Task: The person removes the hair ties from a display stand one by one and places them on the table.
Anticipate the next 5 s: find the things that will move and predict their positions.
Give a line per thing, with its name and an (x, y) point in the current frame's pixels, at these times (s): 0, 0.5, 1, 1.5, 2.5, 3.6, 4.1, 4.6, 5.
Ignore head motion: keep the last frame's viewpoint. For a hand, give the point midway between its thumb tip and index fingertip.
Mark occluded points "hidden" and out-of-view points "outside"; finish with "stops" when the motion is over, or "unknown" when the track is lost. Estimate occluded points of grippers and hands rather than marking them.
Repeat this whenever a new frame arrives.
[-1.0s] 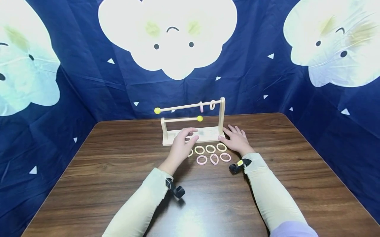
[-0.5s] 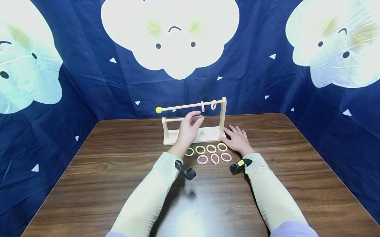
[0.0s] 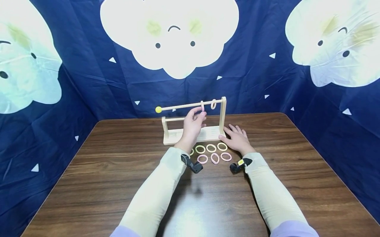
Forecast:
pink hair tie: (202, 106) (205, 105) (200, 105) (190, 106) (171, 108) (156, 110) (153, 111) (156, 114) (162, 122)
left hand: (199, 110) (202, 109) (195, 108) (185, 109) (166, 110) (152, 112) (148, 113) (152, 118) (156, 126)

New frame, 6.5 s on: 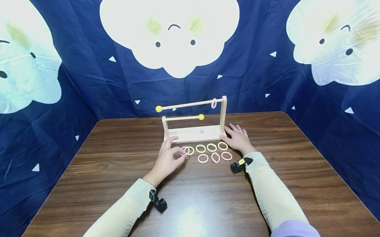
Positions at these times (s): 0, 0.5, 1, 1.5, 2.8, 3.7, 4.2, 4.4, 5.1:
pink hair tie: (185, 151) (189, 157) (190, 159) stops
pale peach hair tie: (214, 103) (214, 103) (214, 103) (214, 103) (214, 103) (214, 103) (212, 104) (209, 104) (193, 107)
left hand: (180, 157) (185, 163) (186, 165) (188, 166) (201, 117) (209, 106) (207, 106) (204, 106) (189, 108)

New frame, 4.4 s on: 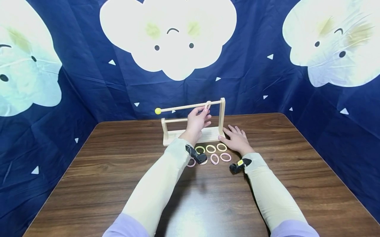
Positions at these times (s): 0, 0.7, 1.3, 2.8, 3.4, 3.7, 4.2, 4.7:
pale peach hair tie: (208, 106) (191, 109) (180, 110) (162, 112) (159, 111) (158, 112) (158, 111) (152, 114)
left hand: (202, 108) (188, 110) (176, 111) (159, 113) (153, 113) (150, 113) (149, 112) (148, 114)

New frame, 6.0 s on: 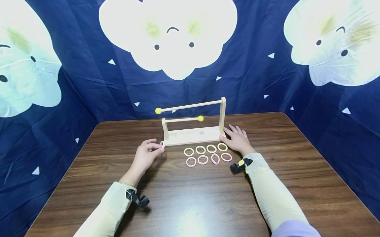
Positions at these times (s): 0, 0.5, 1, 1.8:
pale peach hair tie: (162, 145) (170, 156) (175, 161) hidden
left hand: (157, 149) (165, 160) (171, 167) unknown

